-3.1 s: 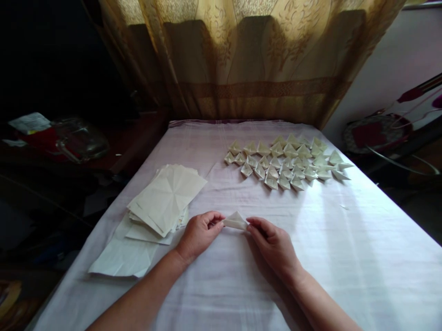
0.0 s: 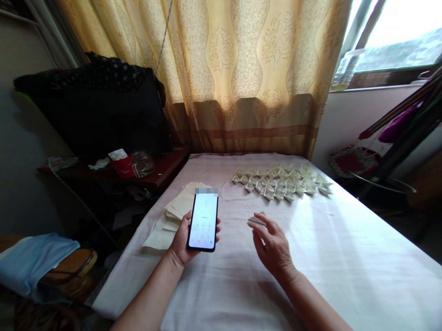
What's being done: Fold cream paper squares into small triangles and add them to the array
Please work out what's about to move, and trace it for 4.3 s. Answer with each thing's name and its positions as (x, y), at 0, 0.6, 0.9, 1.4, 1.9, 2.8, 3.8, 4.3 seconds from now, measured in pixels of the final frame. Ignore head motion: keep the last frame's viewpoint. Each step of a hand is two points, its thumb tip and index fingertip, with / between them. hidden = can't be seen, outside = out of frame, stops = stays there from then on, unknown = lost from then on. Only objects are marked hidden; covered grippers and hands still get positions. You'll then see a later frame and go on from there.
black smartphone: (204, 221) (208, 221) (211, 221) (213, 223) (213, 224) (212, 224) (213, 216) (213, 210)
left hand: (196, 211)/(215, 214) (199, 213)/(217, 214) (202, 213)/(217, 216) (204, 214)/(219, 216) (206, 216)/(220, 217) (205, 216)/(221, 216) (203, 212)/(220, 215) (202, 207)/(218, 210)
right hand: (257, 231)/(248, 224) (237, 238)/(225, 232) (222, 249)/(213, 241) (223, 251)/(216, 246) (214, 250)/(209, 237) (228, 243)/(224, 231) (243, 228)/(237, 217) (236, 234)/(228, 222)

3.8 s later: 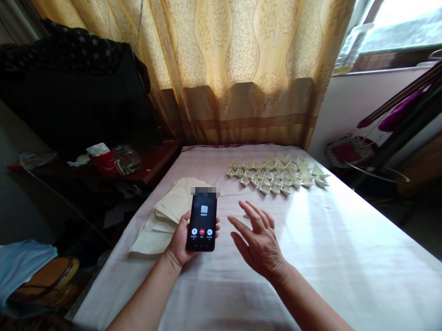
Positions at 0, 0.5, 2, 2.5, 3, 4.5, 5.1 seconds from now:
folded cream paper triangle: (257, 217) (257, 217) (257, 217) (257, 217) (249, 218) (236, 215) (237, 212)
right hand: (237, 229)/(230, 218) (230, 235)/(221, 223) (257, 220)/(255, 210) (270, 212)/(270, 201) (257, 217)/(254, 217) (249, 221)/(244, 215) (249, 219)/(245, 220)

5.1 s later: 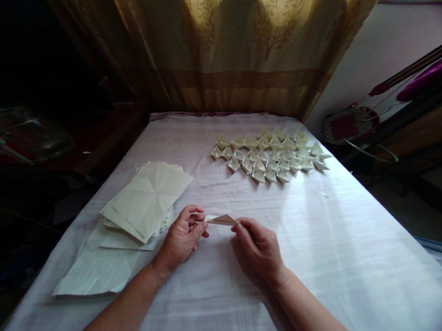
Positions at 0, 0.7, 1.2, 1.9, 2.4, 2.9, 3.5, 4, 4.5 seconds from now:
folded cream paper triangle: (222, 220) (221, 215) (224, 222) (223, 224) (220, 226) (221, 228) stops
left hand: (209, 223)/(204, 213) (206, 220)/(205, 221) (208, 225)/(211, 226) (207, 226)/(212, 224) (206, 223)/(207, 218) (205, 229)/(210, 230) (209, 233)/(209, 238) (208, 232)/(207, 237) (208, 234)/(210, 237)

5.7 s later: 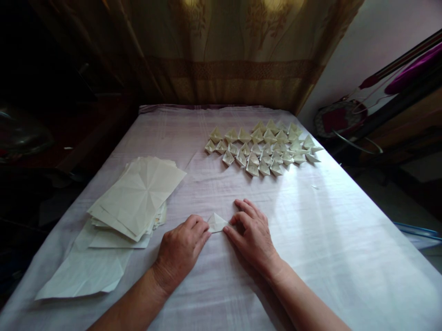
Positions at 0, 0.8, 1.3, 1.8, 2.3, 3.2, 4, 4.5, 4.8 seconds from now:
folded cream paper triangle: (217, 223) (217, 220) (215, 224) (214, 224) (209, 226) (207, 223) (211, 225) (213, 217) (214, 220)
left hand: (206, 232)/(207, 231) (208, 228)/(208, 228) (205, 227)/(208, 225) (202, 221)/(206, 220) (201, 217)/(197, 216) (195, 214)/(193, 214) (203, 221)/(198, 222) (192, 219)/(200, 216) (196, 221)/(198, 219)
right hand: (227, 226)/(231, 225) (231, 224)/(225, 222) (237, 224)/(229, 223) (234, 226)/(227, 225) (230, 228)/(225, 230) (230, 233)/(223, 238) (232, 227)/(225, 227) (231, 225)/(225, 231) (228, 227)/(225, 236)

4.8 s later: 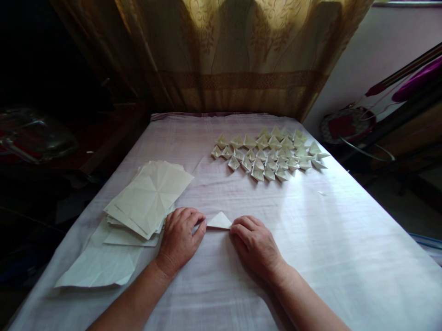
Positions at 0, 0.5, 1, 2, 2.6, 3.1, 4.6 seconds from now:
left hand: (203, 222)/(204, 221) (208, 226)/(207, 225) (206, 228)/(209, 228) (209, 225)/(210, 228) (209, 226)/(210, 228) (209, 222)/(209, 224) (227, 241)/(231, 225)
right hand: (233, 229)/(230, 238) (231, 231)/(224, 229) (234, 229)/(229, 226) (234, 227)/(232, 227) (235, 227)/(233, 228) (235, 223)/(234, 227) (242, 223)/(235, 223)

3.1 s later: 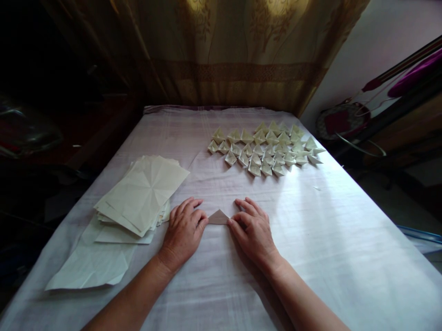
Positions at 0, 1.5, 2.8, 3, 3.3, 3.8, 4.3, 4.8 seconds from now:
left hand: (205, 218)/(205, 220) (224, 236)/(228, 220) (195, 228)/(201, 217) (197, 226)/(204, 217) (199, 228)/(206, 223) (202, 221)/(204, 227) (203, 214)/(206, 214) (208, 214)/(210, 215)
right hand: (231, 219)/(230, 222) (239, 219)/(232, 218) (236, 229)/(227, 220) (236, 229)/(227, 219) (236, 229)/(226, 219) (231, 221)/(229, 222) (233, 215)/(230, 219) (227, 215)/(222, 217)

